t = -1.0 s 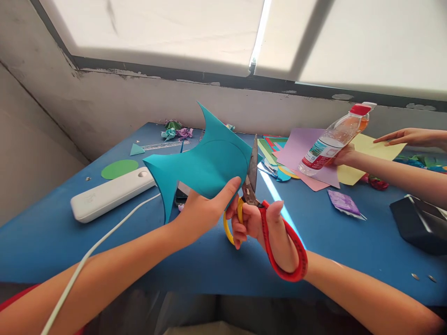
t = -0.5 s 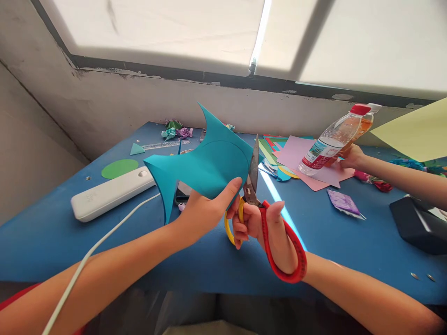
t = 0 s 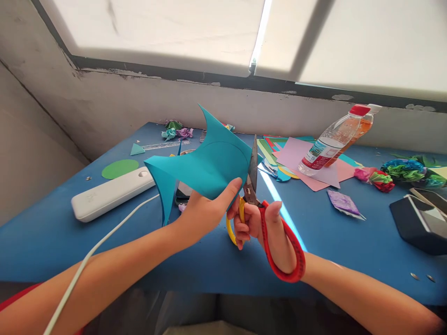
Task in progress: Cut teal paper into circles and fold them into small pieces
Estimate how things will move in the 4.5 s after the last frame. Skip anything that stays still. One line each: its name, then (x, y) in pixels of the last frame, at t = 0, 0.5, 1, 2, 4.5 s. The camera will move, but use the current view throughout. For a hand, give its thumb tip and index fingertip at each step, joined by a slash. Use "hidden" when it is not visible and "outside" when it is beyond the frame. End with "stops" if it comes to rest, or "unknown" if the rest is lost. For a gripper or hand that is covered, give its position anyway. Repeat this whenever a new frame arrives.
teal paper sheet: (209, 163) (210, 163) (211, 163) (209, 161) (217, 157)
left hand: (242, 180)/(231, 211) (243, 181)/(231, 212) (242, 182)/(228, 214) (240, 178)/(228, 211) (237, 184)/(222, 197)
right hand: (282, 198)/(234, 223) (280, 199)/(235, 223) (281, 198)/(238, 223) (270, 204)/(241, 221) (323, 165)/(307, 186)

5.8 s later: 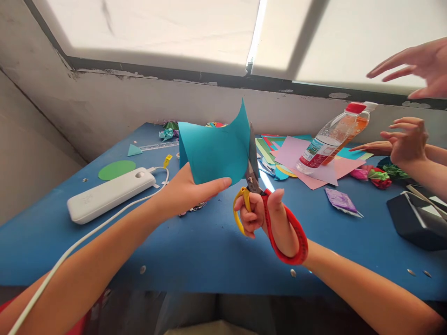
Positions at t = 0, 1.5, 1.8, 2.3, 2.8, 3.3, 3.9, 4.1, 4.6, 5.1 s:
teal paper sheet: (215, 152) (198, 155) (199, 158) (201, 160) (206, 158) (205, 159) (202, 159) (202, 159) (204, 156) (201, 155)
scissors with red and yellow handles: (256, 189) (246, 197) (246, 194) stops
left hand: (234, 180)/(210, 190) (229, 167)/(223, 180) (233, 172)/(226, 180) (233, 174)/(224, 187) (237, 176)/(229, 182) (237, 175)/(232, 180) (231, 173)/(232, 182) (230, 174)/(232, 183) (232, 175)/(231, 181) (228, 170)/(225, 183)
right hand: (284, 189)/(237, 213) (262, 209)/(225, 213) (265, 197)/(226, 222) (274, 198)/(231, 222) unknown

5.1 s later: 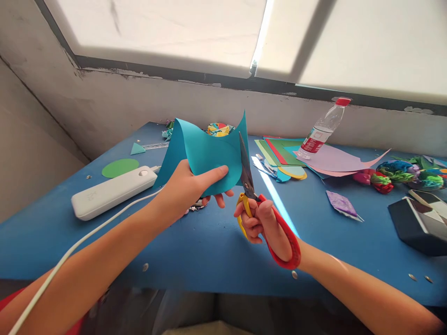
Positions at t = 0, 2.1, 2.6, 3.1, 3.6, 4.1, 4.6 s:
teal paper sheet: (206, 154) (213, 157) stops
left hand: (233, 170)/(229, 183) (235, 182)/(228, 195) (237, 183)/(228, 195) (236, 184)/(225, 198) (236, 183)/(224, 197) (234, 183)/(225, 196) (230, 182)/(224, 196)
right hand: (268, 198)/(238, 217) (284, 199)/(225, 216) (293, 193)/(227, 215) (292, 189)/(230, 218) (285, 191)/(234, 218) (283, 195)/(238, 218) (282, 196)/(239, 219)

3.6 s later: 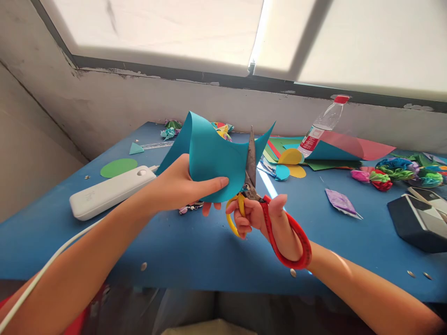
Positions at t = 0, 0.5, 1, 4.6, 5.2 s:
left hand: (233, 182)/(221, 195) (231, 181)/(222, 195) (227, 181)/(221, 195) (238, 180)/(225, 203) (237, 179)/(223, 205)

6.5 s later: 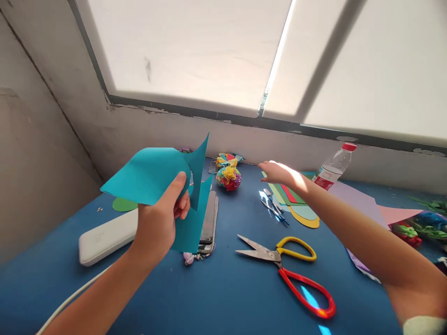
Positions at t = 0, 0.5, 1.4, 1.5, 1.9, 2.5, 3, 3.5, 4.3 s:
teal paper sheet: (157, 176) (148, 171) (201, 196) (207, 200) (218, 207) (217, 209) (219, 209) (208, 202) (203, 201)
scissors with red and yellow handles: (277, 259) (277, 259) (277, 259) (277, 259) (277, 259) (277, 259) (277, 259) (273, 255) (281, 236)
small teal paper circle: hidden (238, 158) (271, 184) (276, 188) (300, 207) (292, 207) (305, 214) stops
left hand: (190, 175)/(178, 197) (182, 169)/(169, 190) (229, 205)/(214, 228) (234, 210)/(219, 233) (245, 221)/(228, 242) (242, 221)/(225, 245) (242, 224)/(225, 243) (230, 210)/(215, 230) (230, 212)/(219, 228)
right hand: (261, 181)/(259, 173) (243, 161)/(243, 157) (322, 214)/(320, 219) (324, 227)/(325, 227) (305, 224)/(307, 214) (300, 222)/(301, 213) (302, 239)/(301, 231) (293, 275)/(285, 256) (318, 262)/(265, 253)

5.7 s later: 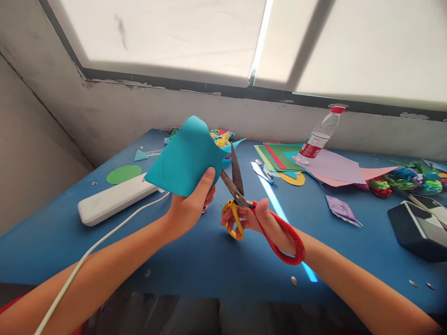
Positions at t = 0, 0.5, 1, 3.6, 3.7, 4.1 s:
teal paper sheet: (190, 160) (206, 176) (207, 177) (211, 174) stops
scissors with red and yellow handles: (243, 202) (242, 202) (241, 203) (253, 204) stops
left hand: (219, 167)/(208, 199) (231, 189)/(224, 215) (236, 191)/(234, 220) (239, 188)/(222, 217) unknown
right hand: (266, 198)/(223, 222) (275, 200)/(228, 228) (285, 200)/(231, 228) (266, 202)/(244, 224) (268, 202)/(244, 224) (270, 203)/(245, 225)

